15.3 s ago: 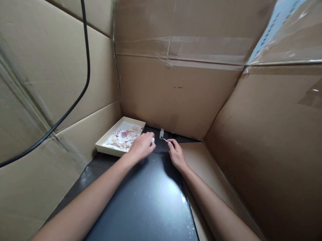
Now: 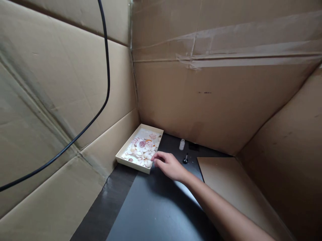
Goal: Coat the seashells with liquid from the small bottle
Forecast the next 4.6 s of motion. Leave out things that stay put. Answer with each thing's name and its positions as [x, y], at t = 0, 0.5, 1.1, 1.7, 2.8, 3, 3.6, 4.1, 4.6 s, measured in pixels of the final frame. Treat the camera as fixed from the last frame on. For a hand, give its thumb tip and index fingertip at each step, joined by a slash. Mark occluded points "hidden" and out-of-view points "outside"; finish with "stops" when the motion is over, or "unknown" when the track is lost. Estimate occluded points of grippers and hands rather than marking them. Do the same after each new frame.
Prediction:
white speckled spiral seashell: hidden hidden hidden hidden hidden hidden [137, 148] [141, 143] [166, 157]
right hand: [157, 161]/[152, 163] [148, 149]/[145, 146] [148, 151]/[146, 151] [147, 154]/[146, 157] [143, 153]/[143, 153] [139, 156]/[140, 156] [140, 149]/[138, 149] [188, 155]/[185, 155] [185, 161]/[185, 159]

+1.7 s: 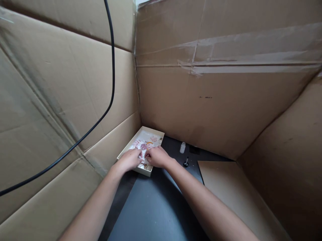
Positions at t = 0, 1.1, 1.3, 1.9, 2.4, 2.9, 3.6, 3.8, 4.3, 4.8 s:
black bottle cap with applicator brush: [186, 163] [186, 163] [186, 163] [186, 163] [186, 163] [188, 161] [197, 168] [194, 166] [192, 171] [195, 171]
white speckled spiral seashell: hidden hidden hidden [138, 150] [142, 145] [166, 160] [177, 165] [178, 163] [180, 164] [180, 164]
left hand: [139, 159]/[141, 159] [132, 152]/[137, 151] [132, 155]/[137, 152] [140, 151]/[140, 151] [146, 149]/[146, 145] [171, 167]/[171, 158] [181, 167]/[179, 160] [180, 167]/[179, 159] [183, 164]/[178, 158] [182, 163]/[178, 158]
right hand: [147, 157]/[147, 160] [144, 156]/[143, 156] [140, 159]/[141, 158] [141, 152]/[139, 151] [188, 159]/[186, 158] [185, 164]/[185, 162] [198, 174]/[196, 167] [197, 174]/[191, 168] [194, 177]/[189, 173] [194, 177]/[191, 170]

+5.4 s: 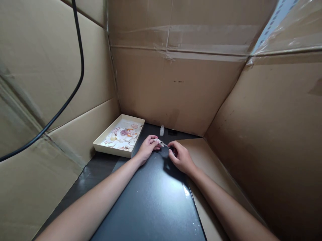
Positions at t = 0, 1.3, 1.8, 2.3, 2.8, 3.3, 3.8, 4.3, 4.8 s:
left hand: [160, 140]/[157, 138] [159, 140]/[156, 138] [158, 141]/[156, 138] [158, 141]/[156, 138] [157, 139]/[156, 138] [158, 140]/[157, 139] [156, 145]/[158, 139] stops

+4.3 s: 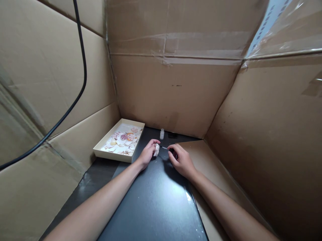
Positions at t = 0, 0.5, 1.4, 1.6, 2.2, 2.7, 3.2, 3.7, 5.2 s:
black bottle cap with applicator brush: [170, 150] [169, 151] [168, 147] [170, 144] [170, 146] [169, 144] stops
white speckled spiral seashell: [156, 150] [157, 151] [158, 147] [160, 144] stops
left hand: [157, 149]/[159, 144] [157, 151]/[159, 144] [159, 143]/[159, 140] [160, 141]/[161, 137] stops
right hand: [169, 154]/[166, 151] [169, 154]/[166, 151] [167, 148]/[165, 148] [168, 144]/[167, 144] stops

